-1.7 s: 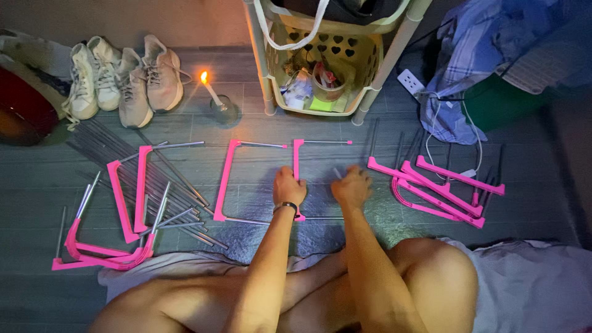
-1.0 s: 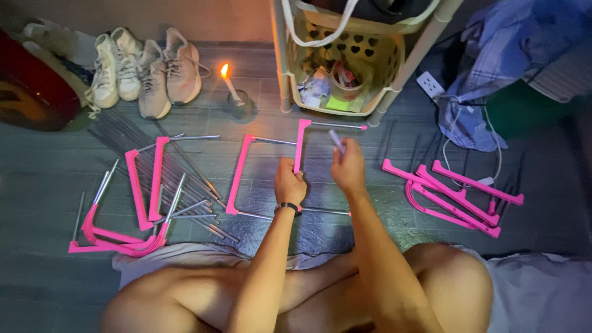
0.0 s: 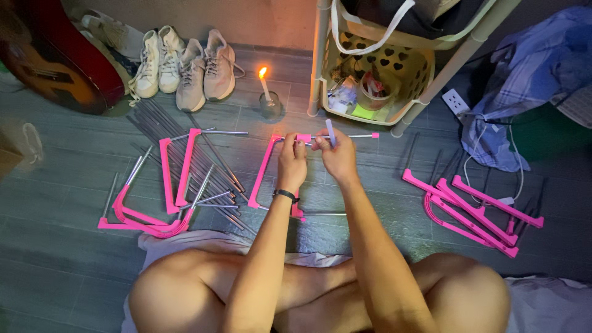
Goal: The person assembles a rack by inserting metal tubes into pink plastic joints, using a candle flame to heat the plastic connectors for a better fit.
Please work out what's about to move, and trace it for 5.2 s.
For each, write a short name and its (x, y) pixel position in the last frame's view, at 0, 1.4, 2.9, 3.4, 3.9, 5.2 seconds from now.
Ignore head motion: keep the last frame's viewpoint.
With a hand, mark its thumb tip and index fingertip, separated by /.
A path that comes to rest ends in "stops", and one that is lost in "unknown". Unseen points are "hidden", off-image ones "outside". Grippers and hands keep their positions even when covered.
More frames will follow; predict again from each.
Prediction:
translucent glue stick: (331, 132) (287, 123) (261, 80) stops
pink plastic rack bar: (300, 176) (265, 170) (250, 157) stops
metal tube with pink cap: (352, 136) (274, 134) (254, 134) stops
metal tube with pink cap: (326, 214) (296, 201) (282, 180) stops
left hand: (301, 142)/(301, 138) (267, 132)/(269, 127) (254, 123)/(250, 115) (256, 123)/(254, 118) stops
right hand: (318, 138)/(318, 136) (279, 138)/(281, 129) (267, 93)/(267, 85) (265, 90)/(265, 82) (268, 91)/(266, 86) (270, 92)/(270, 84)

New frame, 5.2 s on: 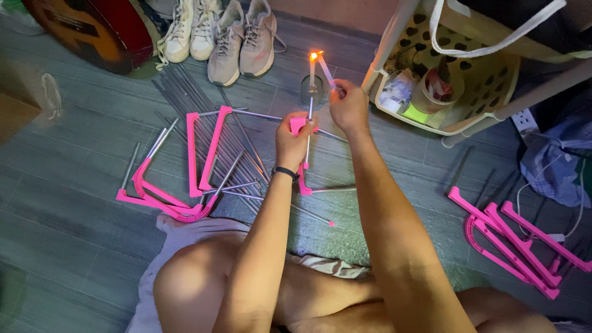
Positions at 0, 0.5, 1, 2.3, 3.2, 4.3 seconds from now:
translucent glue stick: (327, 72) (327, 73) (326, 73) (363, 134) stops
pink plastic rack bar: (302, 159) (301, 159) (301, 160) (325, 176) stops
metal tube with pink cap: (309, 133) (308, 133) (308, 132) (339, 149) stops
metal tube with pink cap: (334, 190) (334, 188) (334, 188) (356, 213) (358, 213) (361, 208)
left hand: (312, 122)/(309, 118) (311, 122)/(307, 117) (309, 122)/(309, 116) (340, 146)/(340, 138) (344, 144)/(342, 139) (339, 142)/(344, 134)
right hand: (334, 90)/(335, 80) (335, 89)/(333, 82) (334, 88)/(330, 81) (374, 147)/(374, 143) stops

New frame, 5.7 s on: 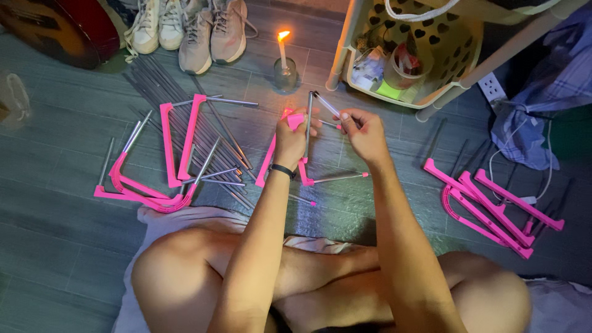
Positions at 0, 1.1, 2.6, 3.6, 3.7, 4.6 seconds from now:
translucent glue stick: (327, 105) (337, 102) (338, 114) (331, 109) (332, 108) (336, 107)
pink plastic rack bar: (301, 154) (312, 162) (307, 115) (306, 115) (306, 115) (310, 117)
metal tube with pink cap: (308, 127) (321, 132) (323, 120) (319, 119) (319, 119) (324, 122)
metal tube with pink cap: (340, 178) (343, 197) (302, 207) (303, 209) (302, 207) (306, 211)
left hand: (306, 115)/(317, 112) (319, 121)/(323, 122) (303, 117)/(303, 114) (304, 116)/(302, 112) (304, 116)/(302, 112) (309, 122)/(307, 118)
right hand: (341, 115)/(335, 118) (318, 117)/(320, 113) (327, 128)/(333, 123) stops

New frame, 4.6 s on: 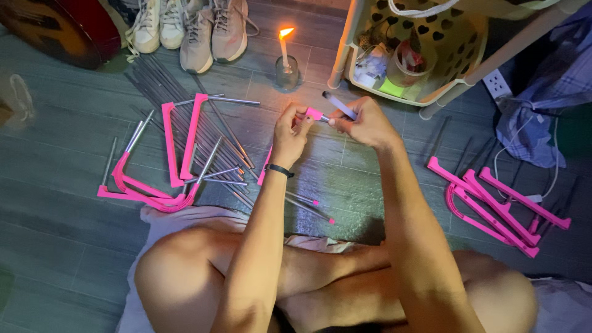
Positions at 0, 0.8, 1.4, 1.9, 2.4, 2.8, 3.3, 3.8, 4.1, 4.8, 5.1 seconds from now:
translucent glue stick: (339, 105) (339, 111) (348, 106) (327, 103) (332, 103) (334, 102) (366, 102) (360, 117) (325, 166) (354, 124) (330, 92)
pink plastic rack bar: (313, 116) (304, 111) (307, 113) (301, 105) (302, 102) (301, 103) (286, 105) (279, 154) (274, 146) (290, 133) (298, 100)
metal tube with pink cap: (327, 120) (321, 118) (327, 120) (318, 108) (319, 108) (317, 110) (321, 110) (312, 85) (301, 78) (303, 147) (304, 194)
metal tube with pink cap: (309, 210) (300, 213) (306, 206) (309, 212) (303, 199) (296, 204) (299, 212) (329, 190) (313, 186) (319, 137) (313, 103)
left hand: (312, 120)/(309, 116) (300, 108)/(305, 110) (305, 110)/(310, 112) (296, 101)/(299, 102) (298, 101)/(301, 97) (297, 102)/(300, 99) (281, 98)/(286, 103) (270, 96)/(278, 93) (259, 92)/(267, 93) (273, 99)/(282, 103) (293, 88)/(300, 93)
right hand: (331, 125)/(331, 123) (332, 127)/(334, 123) (335, 128)/(337, 127) (326, 117)/(335, 111) (327, 114)/(331, 109) (324, 116)/(327, 118) (349, 117)/(351, 117) (344, 126)/(346, 125) (317, 185)/(319, 176) (334, 149)/(332, 140) (323, 111)/(326, 105)

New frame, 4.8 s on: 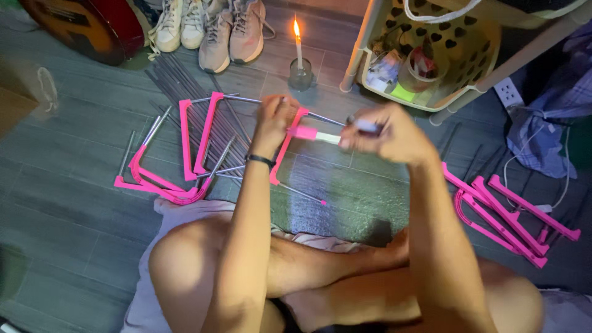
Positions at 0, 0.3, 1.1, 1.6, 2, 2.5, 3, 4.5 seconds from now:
translucent glue stick: (364, 125) (341, 93) (332, 114) (346, 108) (346, 125) (340, 95) (309, 67) (299, 47)
pink plastic rack bar: (301, 133) (309, 101) (305, 116) (280, 110) (281, 158) (293, 164) (282, 148) (279, 133)
metal tube with pink cap: (312, 147) (312, 193) (300, 207) (315, 207) (313, 221) (330, 220) (318, 186) (319, 174)
metal tube with pink cap: (328, 138) (324, 104) (320, 120) (332, 120) (332, 132) (312, 123) (286, 97) (283, 80)
left hand: (285, 100)/(293, 104) (305, 88)/(312, 94) (300, 112)/(305, 112) (279, 105)/(280, 101) (286, 111)/(292, 116) (311, 124)/(309, 120) (287, 101)/(281, 96) (282, 86)/(279, 82)
right hand: (344, 149)/(342, 140) (333, 111)/(337, 106) (325, 125)/(327, 128) (336, 127)/(341, 128) (336, 139)/(340, 138) (314, 109)/(314, 110) (307, 84)/(304, 82) (298, 55)/(298, 58)

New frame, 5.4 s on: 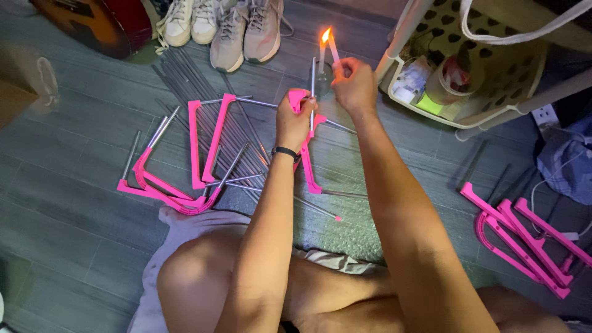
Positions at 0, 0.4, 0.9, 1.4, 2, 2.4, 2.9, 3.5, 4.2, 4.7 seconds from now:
translucent glue stick: (334, 50) (332, 50) (332, 49) (332, 50) (335, 48) (336, 48) (337, 51) (335, 51) (334, 53) (348, 77)
right hand: (335, 62)/(335, 68) (336, 65)/(333, 72) (337, 63)/(334, 69) (335, 64)/(336, 70) (340, 61)/(338, 65) (342, 60)/(339, 65) (342, 63)/(339, 65) (341, 63)/(339, 67) (340, 65)/(338, 70) (358, 90)/(355, 89)

